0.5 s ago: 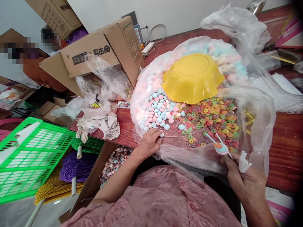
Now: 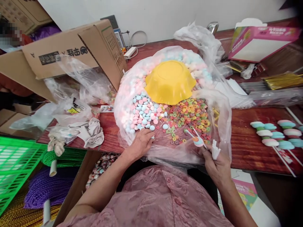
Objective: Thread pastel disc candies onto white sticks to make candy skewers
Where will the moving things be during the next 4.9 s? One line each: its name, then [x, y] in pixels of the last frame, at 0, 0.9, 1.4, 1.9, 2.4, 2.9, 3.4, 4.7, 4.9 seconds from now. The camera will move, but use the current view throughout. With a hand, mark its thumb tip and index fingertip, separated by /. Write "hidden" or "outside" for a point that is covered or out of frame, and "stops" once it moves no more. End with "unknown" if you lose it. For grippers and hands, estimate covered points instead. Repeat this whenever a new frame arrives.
bunch of white sticks: [215, 150] [195, 149] [197, 149] [230, 147] [229, 151] [237, 149] [234, 149] [199, 149] [200, 149]
white skewer stick with candies: [198, 141] [176, 143] [174, 143] [201, 139] [207, 143] [210, 142] [208, 143] [190, 144] [191, 145]
pink and blue disc candy: [152, 137] [162, 127] [166, 128] [200, 131] [203, 135] [207, 134] [205, 135] [185, 139] [185, 140]
left hand: [154, 139]/[157, 137] [164, 132]/[164, 126] [169, 134]/[167, 125] [191, 136]/[197, 128] [189, 134]/[194, 137] [188, 136]/[189, 139] [187, 144]/[191, 145] [181, 133]/[182, 129] [179, 135]/[180, 132]
right hand: [202, 149]/[198, 148] [183, 153]/[177, 151] [179, 151]/[174, 153] [202, 147]/[198, 151] [210, 150]/[206, 152] [211, 149]/[208, 151] [210, 150]/[206, 151] [203, 155]/[192, 148] [202, 154]/[192, 149]

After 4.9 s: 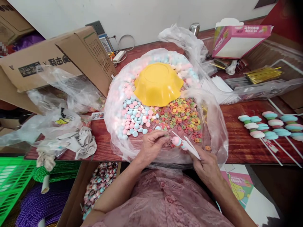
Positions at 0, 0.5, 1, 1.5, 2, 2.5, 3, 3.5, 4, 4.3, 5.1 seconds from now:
bunch of white sticks: [191, 148] [192, 149] [195, 151] [195, 152] [206, 151] [210, 149] [211, 149] [209, 151] [202, 150] [185, 146] [187, 148]
white skewer stick with candies: [183, 145] [181, 146] [178, 147] [178, 147] [187, 147] [193, 145] [193, 144] [191, 145] [186, 146] [176, 145] [174, 146]
pink and blue disc candy: [177, 141] [174, 142] [172, 142] [172, 141] [183, 142] [188, 140] [189, 138] [187, 141] [180, 140] [170, 141] [169, 141]
green ring candy: [168, 134] [168, 137] [164, 133] [165, 137] [180, 139] [185, 137] [186, 135] [184, 137] [176, 136] [165, 137] [165, 138]
pink and blue disc candy: hidden hidden hidden hidden hidden hidden hidden hidden [152, 126] [156, 131] [158, 129]
left hand: [169, 137]/[169, 134] [170, 141]/[168, 138] [165, 137]/[161, 131] [167, 140]/[163, 129] [169, 144]/[166, 125] [137, 138]/[141, 138] [146, 126]/[149, 129] [148, 125]/[150, 126] [153, 128]/[151, 122] [159, 135]/[156, 127] [160, 133]/[156, 126]
right hand: [194, 153]/[184, 149] [188, 154]/[180, 149] [183, 154]/[178, 151] [183, 154]/[178, 153] [188, 153]/[187, 152] [193, 152]/[193, 148] [193, 152]/[193, 148] [194, 152]/[191, 149] [189, 153]/[184, 147] [181, 151]/[173, 140] [178, 153]/[173, 150]

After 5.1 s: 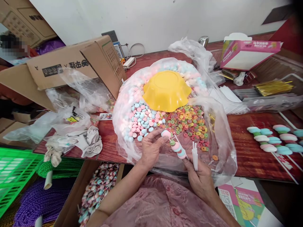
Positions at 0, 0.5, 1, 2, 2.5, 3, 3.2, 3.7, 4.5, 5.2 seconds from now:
bunch of white sticks: [195, 156] [191, 158] [197, 149] [295, 162] [255, 159] [225, 157] [225, 155] [226, 156] [206, 158] [189, 159]
white skewer stick with candies: [181, 153] [176, 150] [181, 145] [265, 146] hidden hidden hidden hidden hidden [292, 144]
white skewer stick with candies: hidden hidden hidden hidden hidden [198, 145] [202, 142] [195, 142] [184, 144] [173, 146]
pink and blue disc candy: [176, 147] [172, 144] [177, 140] [253, 138] hidden hidden hidden hidden hidden hidden
green ring candy: [172, 143] [170, 138] [173, 136] hidden hidden hidden hidden hidden hidden hidden
pink and blue disc candy: [166, 134] [168, 131] [169, 130] [247, 125] hidden hidden hidden hidden hidden [282, 130]
pink and blue disc candy: hidden hidden hidden hidden hidden hidden hidden hidden [144, 118] [160, 133]
left hand: [169, 137]/[164, 131] [166, 135]/[172, 131] [169, 134]/[169, 124] [169, 137]/[167, 124] [139, 135]/[142, 134] [145, 135]/[145, 136] [152, 137]/[153, 138] [132, 132]/[131, 134] [151, 129]/[153, 130] [162, 138]/[158, 130]
right hand: [185, 159]/[180, 157] [182, 160]/[175, 154] [185, 154]/[181, 154] [259, 157]/[255, 155] unknown

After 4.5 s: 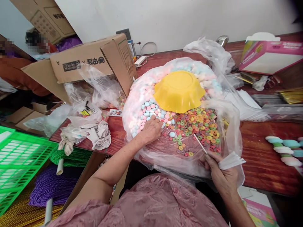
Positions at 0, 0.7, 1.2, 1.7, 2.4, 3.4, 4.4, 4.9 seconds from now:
bunch of white sticks: [218, 163] [200, 163] [197, 166] [197, 162] [213, 162] [216, 162] [218, 163] [199, 165]
white skewer stick with candies: [193, 147] [183, 148] [183, 151] [184, 151] [189, 147] [197, 145] [197, 146] [187, 148]
pink and blue disc candy: [153, 117] [171, 133] [174, 136] [177, 136] [190, 148] [198, 146] [198, 146] [188, 149]
left hand: [160, 129]/[162, 129] [173, 138]/[169, 130] [174, 140]/[176, 137] [175, 143]/[180, 137] [189, 151]/[194, 145] [187, 149]/[183, 147] [183, 148]/[185, 151] [177, 135]/[172, 132]

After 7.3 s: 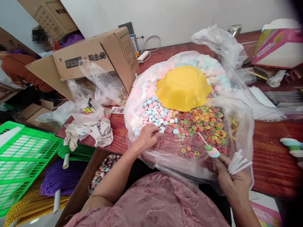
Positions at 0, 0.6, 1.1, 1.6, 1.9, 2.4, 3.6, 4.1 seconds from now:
bunch of white sticks: [239, 163] [239, 165] [213, 170] [208, 174] [201, 173] [196, 171] [279, 170] [261, 175]
white skewer stick with candies: [211, 149] [210, 150] [195, 155] [195, 156] [194, 156] [187, 156] [236, 150] [225, 152]
pink and blue disc candy: [214, 153] [213, 153] [198, 157] [198, 158] [196, 159] [189, 159] [238, 154] [227, 156]
green ring candy: [208, 148] [208, 148] [192, 152] [192, 153] [191, 154] [185, 153] [234, 147] [223, 149]
pale blue disc candy: [161, 132] [164, 134] [180, 135] [178, 135] [179, 134] [184, 138] [233, 137] [218, 139]
left hand: [161, 133]/[162, 134] [161, 136]/[167, 131] [182, 141]/[178, 127] [181, 141]/[175, 129] [180, 141]/[178, 133] [180, 143]/[189, 141] [201, 140]/[207, 143] [198, 138]/[203, 141]
right hand: [217, 158]/[215, 155] [215, 160]/[213, 157] [207, 171]/[198, 159] [212, 175]/[198, 159] [212, 178]/[196, 159] [203, 174]/[187, 161] [235, 160]/[231, 160] [230, 164]/[223, 159]

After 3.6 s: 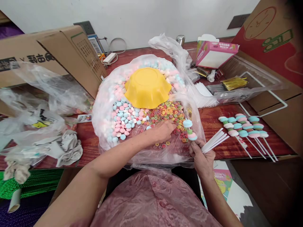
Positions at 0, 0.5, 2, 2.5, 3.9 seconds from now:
bunch of white sticks: [214, 141] [207, 147] [182, 152] [183, 152] [174, 156]
white skewer stick with candies: [191, 134] [185, 137] [168, 143] [166, 144] [163, 146]
pink and blue disc candy: [192, 136] [187, 140] [171, 145] [168, 146] [165, 147]
green ring candy: [189, 131] [184, 135] [166, 142] [164, 143] [160, 144]
pale blue disc candy: [187, 124] [179, 128] [158, 137] [157, 136] [154, 140]
red ring candy: hidden [172, 126] [151, 131] [151, 132] hidden
left hand: [168, 132]/[172, 134] [165, 131]/[170, 133] [152, 132]/[149, 131] [151, 132]/[150, 130] [154, 138]/[153, 129]
right hand: [191, 141]/[189, 143] [188, 145]/[185, 143] [180, 155]/[171, 147] [173, 154]/[168, 149] [175, 159]/[167, 150]

